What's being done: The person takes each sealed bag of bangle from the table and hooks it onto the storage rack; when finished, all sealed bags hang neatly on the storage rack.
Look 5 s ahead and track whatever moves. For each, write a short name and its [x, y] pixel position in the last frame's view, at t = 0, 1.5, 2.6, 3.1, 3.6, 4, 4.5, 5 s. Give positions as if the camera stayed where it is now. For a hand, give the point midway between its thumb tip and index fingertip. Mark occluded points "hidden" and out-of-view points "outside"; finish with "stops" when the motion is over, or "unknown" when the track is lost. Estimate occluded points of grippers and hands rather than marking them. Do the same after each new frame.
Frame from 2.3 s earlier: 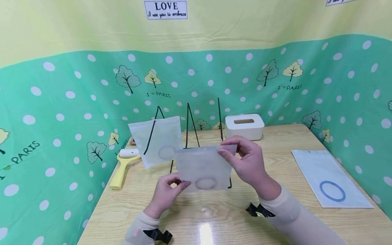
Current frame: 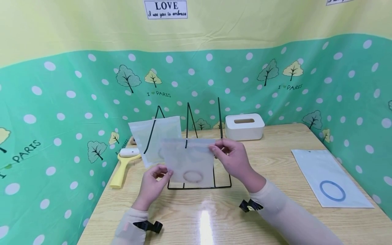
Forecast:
translucent sealed bag with brown bangle: [189, 161] [190, 144] [189, 139] stops
left hand: [168, 172] [169, 154] [171, 148] [170, 148] [170, 149] [169, 150] [167, 152] [165, 160]
right hand: [208, 149] [207, 129] [206, 123] [206, 123] [207, 124] [207, 126] [213, 127] [226, 129]

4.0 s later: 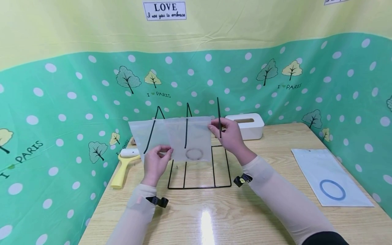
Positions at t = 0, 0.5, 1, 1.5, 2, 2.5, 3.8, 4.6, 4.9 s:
left hand: [169, 149] [167, 152] [165, 160] [169, 172] [169, 175] [170, 177] [170, 182] stops
right hand: [206, 126] [212, 127] [225, 128] [238, 127] [256, 118] [273, 113] [304, 122] [311, 142] [313, 146]

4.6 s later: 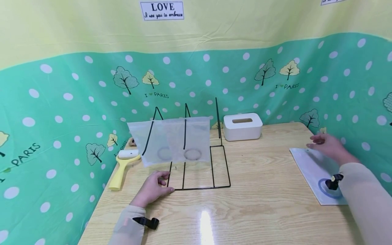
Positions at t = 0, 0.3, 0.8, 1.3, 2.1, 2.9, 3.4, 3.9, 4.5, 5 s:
translucent sealed bag with blue bangle: [321, 173] [321, 173] [319, 177] [311, 179] [297, 168] [298, 162] [297, 158] hidden hidden hidden
right hand: [309, 141] [311, 146] [308, 152] [303, 154] [301, 140] [305, 133] [310, 130] [312, 128] [313, 123] [314, 121]

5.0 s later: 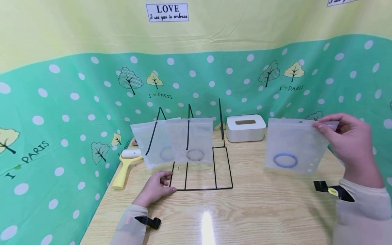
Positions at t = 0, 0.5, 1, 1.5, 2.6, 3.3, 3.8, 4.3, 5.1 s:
translucent sealed bag with blue bangle: [298, 146] [292, 147] [286, 153] [276, 154] [256, 156] [248, 159] [244, 161] [238, 163] [228, 166]
left hand: [171, 182] [171, 182] [172, 182] [172, 182] [172, 183] [171, 183] [173, 181] [182, 176] [203, 184]
right hand: [318, 123] [316, 123] [314, 127] [302, 130] [278, 132] [269, 135] [263, 137] [256, 140] [244, 145]

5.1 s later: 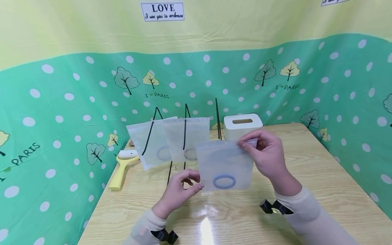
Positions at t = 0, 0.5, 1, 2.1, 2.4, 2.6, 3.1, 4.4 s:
translucent sealed bag with blue bangle: [225, 165] [221, 164] [218, 161] [217, 146] [216, 142] stops
left hand: [200, 183] [197, 180] [195, 176] [195, 157] [195, 155] stops
right hand: [240, 143] [236, 141] [233, 138] [229, 123] [229, 120] [228, 118] [228, 118] [236, 127]

